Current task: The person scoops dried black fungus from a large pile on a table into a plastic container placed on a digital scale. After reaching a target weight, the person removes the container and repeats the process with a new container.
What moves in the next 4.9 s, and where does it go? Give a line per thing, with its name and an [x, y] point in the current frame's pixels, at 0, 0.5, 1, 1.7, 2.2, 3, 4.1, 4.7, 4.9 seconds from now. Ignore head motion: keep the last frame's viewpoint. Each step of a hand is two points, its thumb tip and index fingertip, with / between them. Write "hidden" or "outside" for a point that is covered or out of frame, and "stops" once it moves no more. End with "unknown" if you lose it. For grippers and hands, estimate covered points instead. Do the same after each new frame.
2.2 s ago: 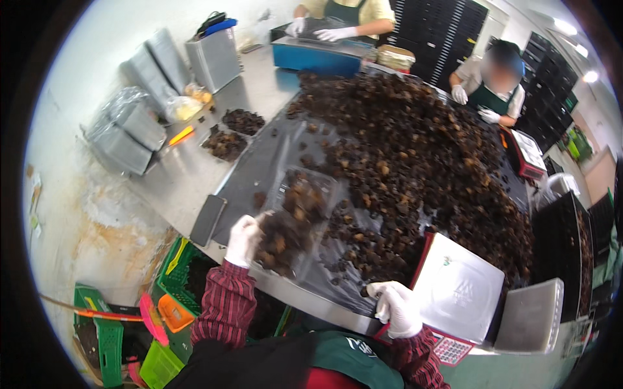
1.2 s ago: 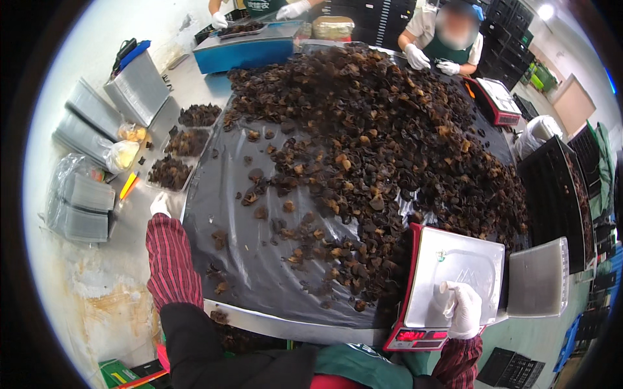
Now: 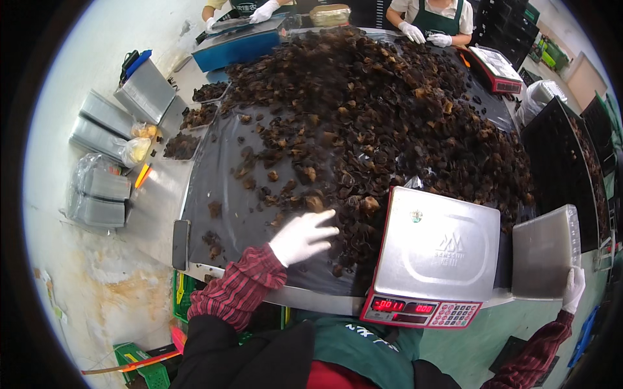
clear plastic tray: hidden hidden [451, 258] [420, 242] [413, 236] [410, 236] [412, 232] [417, 233] [411, 232]
handful of black fungus: hidden hidden hidden [398, 223] [419, 235] [419, 235] hidden hidden hidden
left hand: [325, 244]/[333, 228] [326, 228]/[327, 206] [337, 252]/[343, 218] [388, 232]/[405, 225] [392, 208]/[405, 178] [380, 210]/[385, 198] [331, 192]/[334, 175] [381, 227]/[407, 221] [367, 225]/[379, 213]
right hand: [573, 270]/[572, 272] [578, 269]/[576, 272] [456, 283]/[459, 273] [468, 272]/[477, 260] [467, 256]/[475, 245] [430, 258]/[455, 229] [463, 259]/[467, 245] [449, 257]/[458, 241] [453, 258]/[461, 244]

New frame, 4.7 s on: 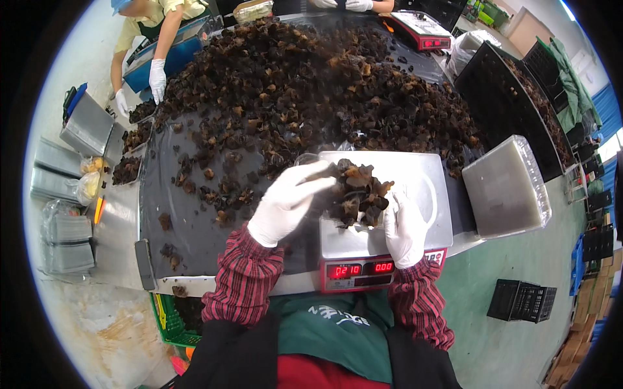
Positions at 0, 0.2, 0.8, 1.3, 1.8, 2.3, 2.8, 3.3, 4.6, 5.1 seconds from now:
clear plastic tray: [350, 193] [343, 193] [339, 192] [347, 192] [325, 213] [156, 206] [122, 217] [128, 186] [120, 188] [120, 188]
clear plastic tray: hidden hidden hidden hidden hidden hidden hidden hidden [531, 163] [374, 204]
handful of black fungus: hidden hidden hidden hidden hidden hidden hidden hidden [282, 170] [347, 171]
left hand: [308, 194]/[331, 182] [295, 196]/[303, 180] [260, 198]/[263, 185] [302, 157]/[309, 146] [308, 190]/[308, 188] [163, 224]/[165, 221] [124, 236]/[125, 236] [131, 208]/[130, 210] [278, 176]/[281, 166] [331, 178]/[345, 166]
right hand: [391, 210]/[396, 192] [394, 209]/[399, 193] [351, 224]/[352, 219] [421, 206]/[423, 201] [368, 228]/[361, 238] [313, 212]/[303, 220] [403, 200]/[396, 202] [454, 198]/[447, 199] [543, 191]/[544, 194] [399, 240]/[395, 235]

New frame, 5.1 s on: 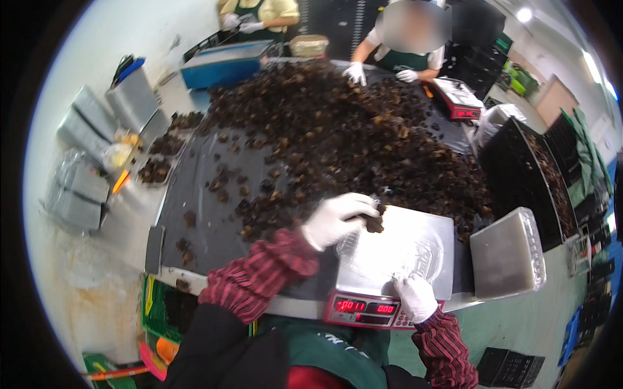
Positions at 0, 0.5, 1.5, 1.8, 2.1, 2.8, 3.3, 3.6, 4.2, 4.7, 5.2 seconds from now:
clear plastic tray: [387, 253] [373, 246] [374, 246] [377, 246] [371, 243] [375, 249] [378, 249] [381, 249] [374, 248] [379, 249] [373, 248]
handful of black fungus: [374, 219] [384, 247] [384, 247] hidden hidden hidden hidden hidden hidden hidden hidden
left hand: [359, 222]/[373, 214] [327, 221]/[332, 203] [314, 218]/[327, 201] [366, 260]/[389, 233] [292, 226]/[298, 220] [244, 254]/[241, 228] [256, 212]/[259, 201] [236, 187]/[238, 179] [229, 186]/[227, 184] [360, 260]/[366, 250] [372, 233]/[381, 208]
right hand: [403, 288]/[401, 284] [409, 276]/[414, 268] [425, 265]/[430, 254] [397, 261]/[403, 245] [394, 262]/[401, 247] [424, 263]/[429, 252] [428, 267]/[431, 256] [433, 269]/[435, 260] [426, 266]/[429, 257] [421, 259]/[426, 251] [431, 257]/[436, 248]

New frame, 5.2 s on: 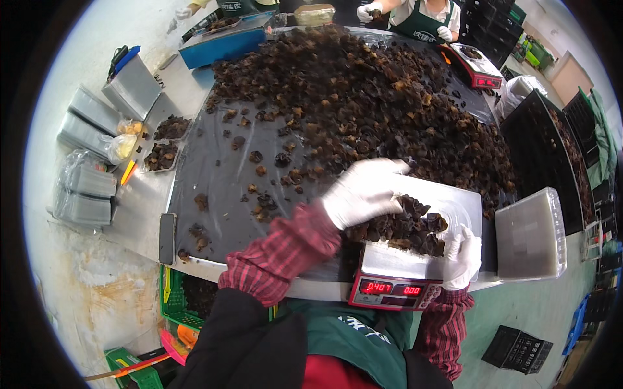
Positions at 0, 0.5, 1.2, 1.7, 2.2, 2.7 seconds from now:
left hand: [401, 210]/[411, 182] [293, 166]/[297, 158] [353, 237]/[360, 230] [409, 237]/[416, 225] [367, 218]/[370, 213] [187, 271]/[185, 261]
right hand: [459, 235]/[465, 226] [460, 246]/[468, 237] [444, 245]/[450, 240] [445, 249]/[451, 243] [453, 244]/[461, 237] [457, 229]/[462, 219]

